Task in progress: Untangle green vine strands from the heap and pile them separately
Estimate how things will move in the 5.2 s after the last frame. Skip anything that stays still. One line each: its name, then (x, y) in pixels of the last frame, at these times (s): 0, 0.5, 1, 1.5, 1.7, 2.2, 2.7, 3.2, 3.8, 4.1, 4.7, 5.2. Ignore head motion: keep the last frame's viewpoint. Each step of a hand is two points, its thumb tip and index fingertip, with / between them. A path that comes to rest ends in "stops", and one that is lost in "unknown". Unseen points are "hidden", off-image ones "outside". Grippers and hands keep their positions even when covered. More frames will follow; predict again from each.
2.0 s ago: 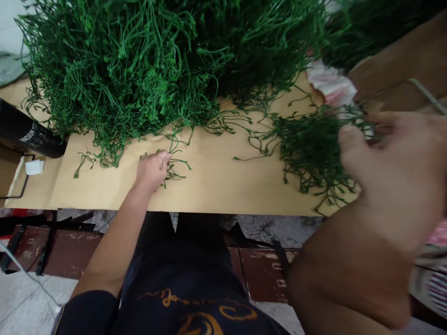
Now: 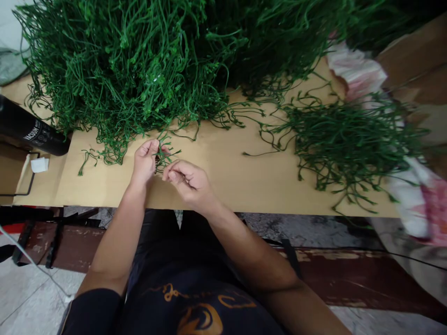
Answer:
small bunch of green vine strands: (163, 158) (161, 162) (161, 159) (162, 163) (165, 166) (156, 162) (159, 159) (167, 161) (162, 166) (165, 165) (167, 164) (170, 163)
left hand: (158, 138)/(160, 149) (147, 141)/(146, 150) (152, 137)/(155, 146) (162, 143)/(162, 146) (163, 143)/(166, 148) (151, 142)/(149, 144) (143, 136)/(145, 142) (152, 139)/(156, 141) (155, 138)/(156, 143) (154, 139)/(154, 143) (149, 135)/(149, 143) (153, 135)/(154, 143)
right hand: (169, 173)/(167, 181) (155, 206)/(153, 217) unknown

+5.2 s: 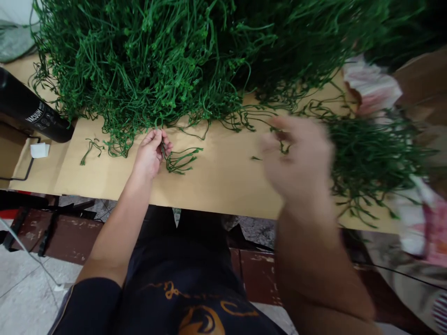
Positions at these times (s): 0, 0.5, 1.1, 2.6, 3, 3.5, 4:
small bunch of green vine strands: (176, 159) (165, 164) (166, 160) (167, 166) (163, 170) (161, 171) (158, 175)
green vine strand: hidden hidden hidden hidden (171, 177) (148, 253) hidden
left hand: (161, 128)/(162, 136) (162, 126)/(164, 135) (166, 130)/(167, 138) (154, 124)/(159, 131) (156, 124)/(161, 131) (154, 126)/(156, 134) (152, 127)/(156, 134)
right hand: (256, 142)/(259, 121) (168, 162)/(170, 167) (170, 160)/(169, 162) unknown

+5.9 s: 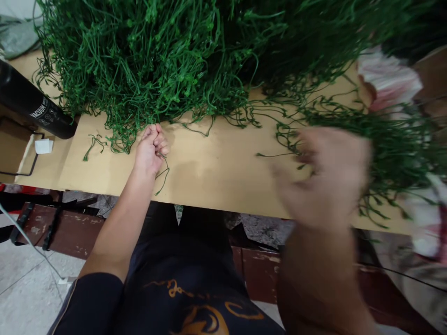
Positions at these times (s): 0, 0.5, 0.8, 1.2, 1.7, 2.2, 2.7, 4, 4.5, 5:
small bunch of green vine strands: (163, 175) (165, 162) (161, 156) (174, 190) hidden hidden hidden hidden hidden hidden
tangled clump of green vine strands: hidden hidden hidden hidden hidden hidden hidden (154, 157) (159, 207) (132, 178)
green vine strand: hidden (162, 185) (159, 258) hidden hidden hidden hidden hidden hidden hidden
left hand: (155, 125)/(158, 132) (163, 128)/(164, 134) (166, 124)/(164, 135) (155, 188)/(149, 194) (121, 211)/(117, 221) (87, 197)/(92, 201) (101, 61)/(81, 46) (145, 176)/(153, 183) (135, 223)/(141, 233) (121, 164)/(122, 162)

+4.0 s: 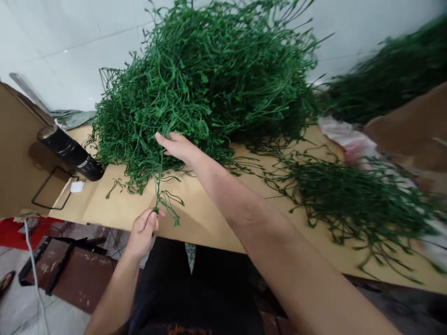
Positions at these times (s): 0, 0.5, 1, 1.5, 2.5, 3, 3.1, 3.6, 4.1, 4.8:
tangled clump of green vine strands: (164, 197) (168, 242) (147, 213) (190, 182) (197, 186) (207, 184) (209, 183) (202, 194) stops
left hand: (157, 212)/(163, 218) (146, 253)/(151, 268) (140, 201)/(140, 200) (145, 207)/(146, 203) (208, 271)/(208, 286) (250, 219)/(254, 211) (225, 220)/(222, 207) (201, 191)/(207, 193) (193, 180)/(191, 176) (194, 180)/(194, 183)
right hand: (152, 135)/(156, 140) (161, 119)/(164, 121) (157, 220)/(155, 214) (196, 179)/(194, 185) (204, 196)/(205, 197) unknown

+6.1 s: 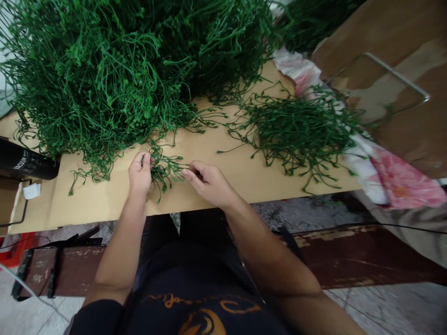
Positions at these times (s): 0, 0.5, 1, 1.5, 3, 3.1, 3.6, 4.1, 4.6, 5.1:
tangled clump of green vine strands: (163, 169) (161, 164) (160, 165) (156, 162) (159, 169) (159, 169) (158, 169) stops
green vine strand: hidden hidden (179, 163) (160, 239) hidden (225, 154) stops
left hand: (150, 153)/(152, 161) (143, 145)/(144, 157) (144, 149)/(146, 160) (136, 147)/(140, 155) (147, 150)/(150, 159) (148, 150)/(151, 158) (148, 151)/(151, 160) (150, 150)/(151, 160) (152, 150)/(154, 162) (154, 151)/(159, 159)
right hand: (181, 170)/(196, 180) (270, 140)/(281, 156) (174, 171)/(182, 178) (178, 233)/(194, 244) (252, 130)/(250, 128) (245, 130)/(260, 112) (165, 168)/(170, 175) (160, 167)/(161, 169) (162, 175)/(174, 184) (176, 157)/(178, 166)

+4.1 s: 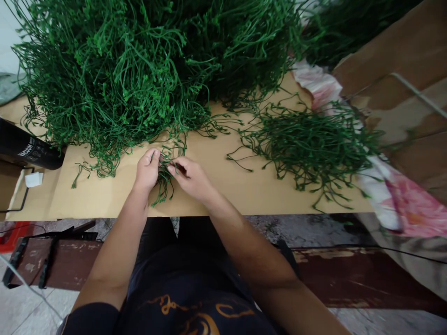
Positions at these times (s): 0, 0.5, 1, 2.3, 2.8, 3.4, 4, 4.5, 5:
tangled clump of green vine strands: (166, 171) (169, 172) (167, 173) (169, 173) (164, 177) (163, 175) (169, 168) (187, 162) (185, 173)
left hand: (160, 149)/(160, 159) (162, 149)/(163, 161) (164, 150)/(168, 159) (162, 150)/(167, 157) (167, 155)/(168, 158) (160, 151)/(160, 157) (153, 146)/(154, 153) (183, 163)/(178, 139) (183, 156)/(186, 155)
right hand: (169, 167)/(169, 169) (172, 176)/(183, 187) (190, 159)/(190, 169) (179, 153)/(181, 165) (166, 162)/(171, 156) (169, 166)/(179, 178) (209, 160)/(208, 175) (210, 162)/(203, 166) (200, 158)/(208, 174)

